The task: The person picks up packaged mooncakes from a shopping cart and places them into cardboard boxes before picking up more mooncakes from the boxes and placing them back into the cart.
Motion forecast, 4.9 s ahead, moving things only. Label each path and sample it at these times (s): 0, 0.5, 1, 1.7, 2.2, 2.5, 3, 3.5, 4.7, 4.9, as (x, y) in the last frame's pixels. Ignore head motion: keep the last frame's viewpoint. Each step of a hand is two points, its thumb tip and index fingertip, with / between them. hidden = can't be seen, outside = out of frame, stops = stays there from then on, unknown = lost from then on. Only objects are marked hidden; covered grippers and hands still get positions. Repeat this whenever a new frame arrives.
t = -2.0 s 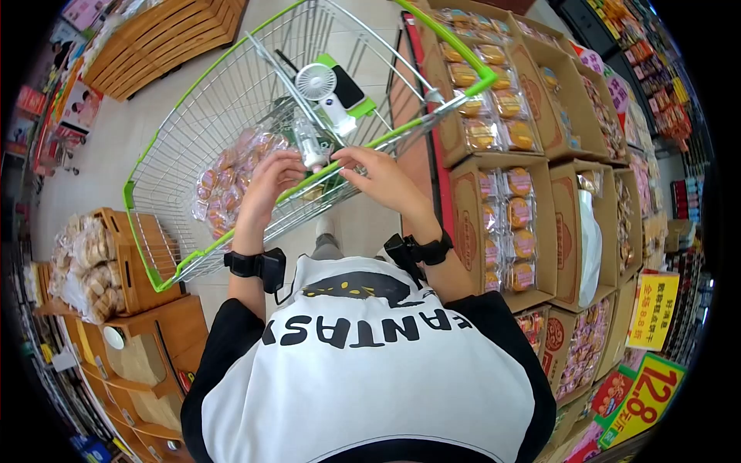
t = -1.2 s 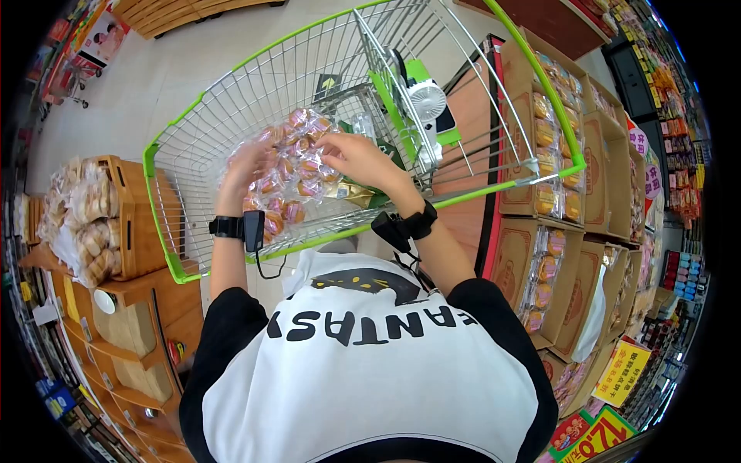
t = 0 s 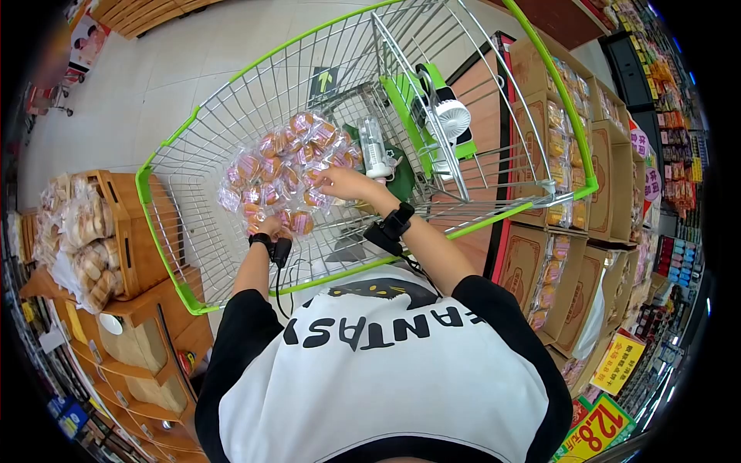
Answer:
wrapped mooncake with pink label: hidden (283, 177) (381, 179) (565, 279) (583, 300) (578, 298) (568, 278) (560, 258) (549, 248) (547, 248)
left hand: (281, 216)/(277, 218) (283, 173)/(278, 171) (340, 171)/(336, 164) (524, 271)/(534, 242) (561, 298)/(567, 278) (562, 289)/(567, 275) (558, 268)/(566, 263) (553, 265)/(557, 260) (537, 260)/(545, 255) (536, 261)/(541, 257)
right hand: (321, 189)/(317, 179) (342, 190)/(337, 175) (401, 210)/(409, 175) (550, 276)/(555, 251) (574, 299)/(575, 285) (573, 297)/(571, 289) (561, 272)/(557, 267) (547, 252)/(544, 251) (536, 248)/(533, 248) (534, 249)/(532, 248)

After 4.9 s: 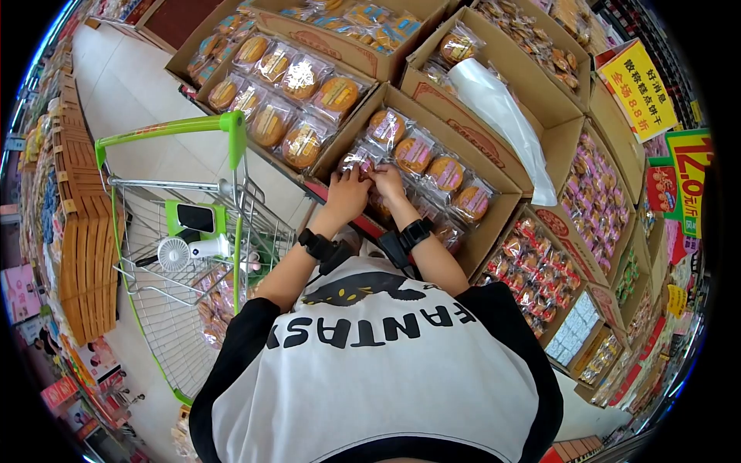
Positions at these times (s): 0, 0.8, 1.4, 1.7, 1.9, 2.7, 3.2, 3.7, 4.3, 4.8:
left hand: (363, 189)/(367, 176) (229, 187)/(231, 179) (222, 220)/(218, 213) (218, 207)/(221, 209) (211, 209)/(214, 210) (264, 280)/(263, 272) (272, 311)/(271, 301) (216, 348)/(216, 339) (188, 371)/(190, 367) (215, 354)/(222, 355)
right hand: (369, 167)/(373, 164) (357, 174)/(362, 169) (351, 171)/(358, 165) (350, 173)/(357, 165) (351, 173)/(357, 165) (330, 213)/(326, 203) (303, 262)/(295, 254) (230, 330)/(222, 325) (186, 362)/(183, 358) (203, 353)/(203, 350)

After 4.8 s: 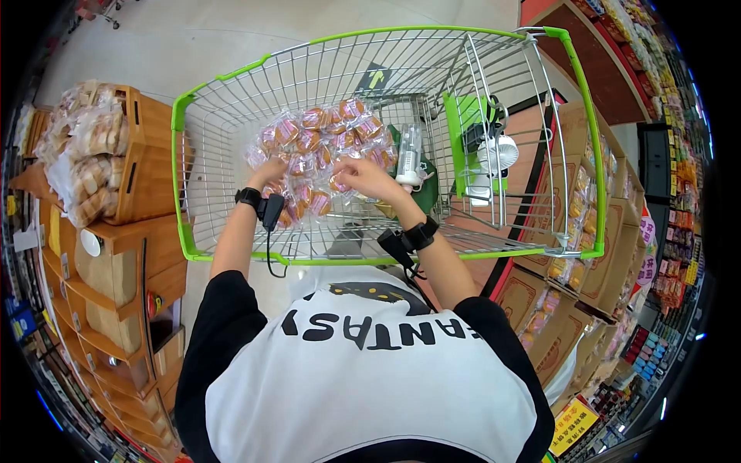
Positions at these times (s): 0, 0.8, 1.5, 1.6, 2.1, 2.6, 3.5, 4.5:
wrapped mooncake with pink label: hidden hidden (281, 164) (281, 163) (280, 162) (311, 140) (513, 287) (549, 341)
left hand: (289, 161)/(286, 167) (283, 178)/(286, 167) (295, 183)/(296, 174) (296, 184)/(296, 176) (285, 184)/(284, 181) (315, 131)/(313, 129) (509, 282)/(513, 273) (535, 346)/(534, 343)
right hand: (338, 176)/(337, 171) (343, 193)/(342, 188) (355, 193)/(354, 187) (359, 194)/(359, 188) (382, 204)/(381, 195) (384, 216)/(382, 205) (522, 310)/(537, 283) (553, 351)/(555, 344)

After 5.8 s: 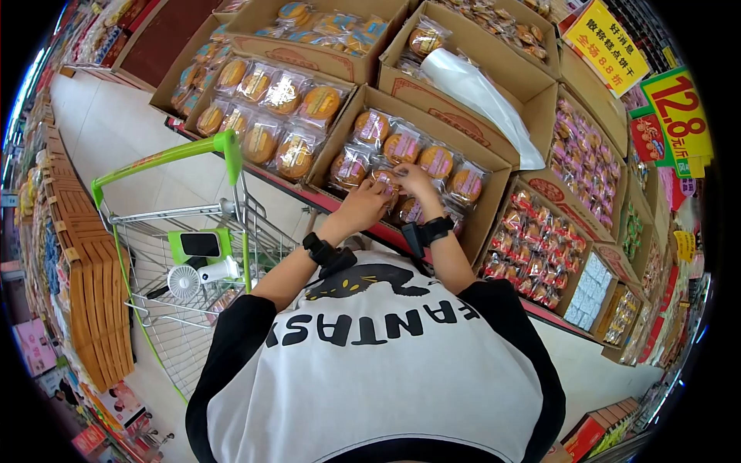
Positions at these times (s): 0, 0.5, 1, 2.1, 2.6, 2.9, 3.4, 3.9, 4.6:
wrapped mooncake with pink label: (384, 182) (384, 183) (383, 184) (375, 195) stops
left hand: (382, 206)/(389, 195) (386, 207)/(386, 200) (384, 206)/(386, 200) (283, 272)/(279, 260) (251, 323)/(245, 313) (217, 359)/(210, 351) (192, 379)/(190, 373) (233, 365)/(235, 362) (243, 352)/(246, 349)
right hand: (392, 177)/(395, 169) (396, 180)/(397, 164) (397, 189)/(399, 176) (368, 208)/(360, 200) (295, 265)/(285, 261) (248, 334)/(245, 332) (212, 369)/(210, 368) (204, 374)/(206, 372) (221, 346)/(224, 345)

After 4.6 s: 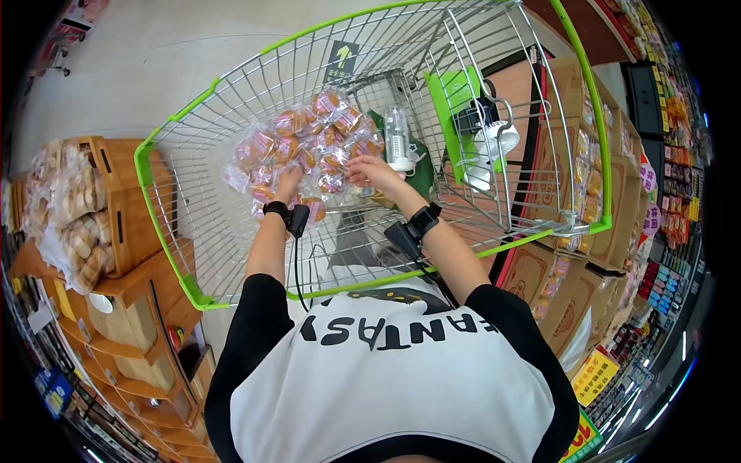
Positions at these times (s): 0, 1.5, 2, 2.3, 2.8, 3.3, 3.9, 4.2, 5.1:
wrapped mooncake with pink label: (301, 162) (319, 147) (416, 177) (450, 223) (517, 280) (540, 306) (557, 322) (544, 323) (519, 311)
left hand: (298, 166)/(300, 167) (291, 145)/(308, 141) (378, 218)/(406, 193) (385, 223)/(390, 237) (485, 278)/(482, 256) (535, 304)/(536, 296) (563, 314)/(565, 309) (552, 316)/(553, 311) (526, 309)/(526, 301)
right hand: (352, 163)/(347, 162) (369, 165)/(364, 164) (449, 168)/(422, 149) (485, 253)/(485, 203) (539, 333)/(560, 274) (547, 322)/(553, 305) (555, 330)/(554, 322) (545, 329)/(544, 324) (519, 316)/(513, 316)

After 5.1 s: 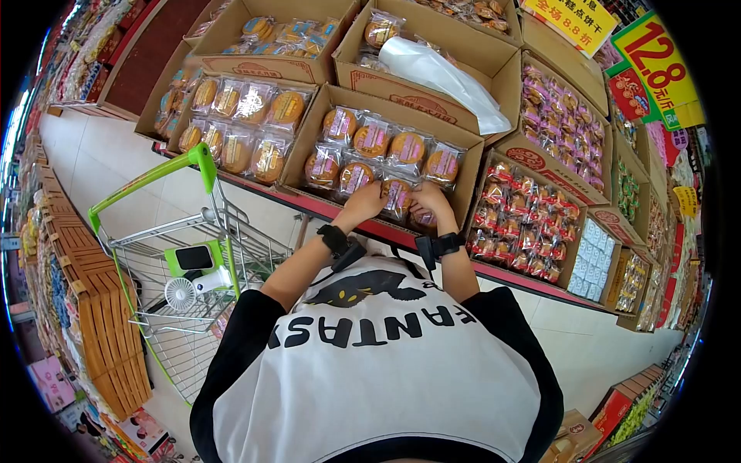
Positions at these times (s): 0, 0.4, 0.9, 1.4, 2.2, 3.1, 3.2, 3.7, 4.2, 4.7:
wrapped mooncake with pink label: (396, 196) (397, 197) (397, 197) (385, 209) (385, 209) hidden hidden hidden hidden hidden
left hand: (385, 194)/(379, 188) (389, 198)/(394, 185) (388, 201)/(393, 193) (354, 215)/(361, 204) (238, 311)/(233, 318) (216, 382)/(209, 376) (222, 381)/(218, 376) (246, 372)/(250, 370) (257, 360)/(258, 356) (248, 366)/(247, 362)
right hand: (406, 192)/(410, 197) (410, 192)/(416, 198) (405, 195)/(406, 199) (374, 203)/(370, 194) (264, 283)/(268, 276) (210, 375)/(205, 372) (209, 375)/(205, 373) (221, 374)/(220, 372) (226, 369)/(226, 367) (221, 363)/(219, 361)

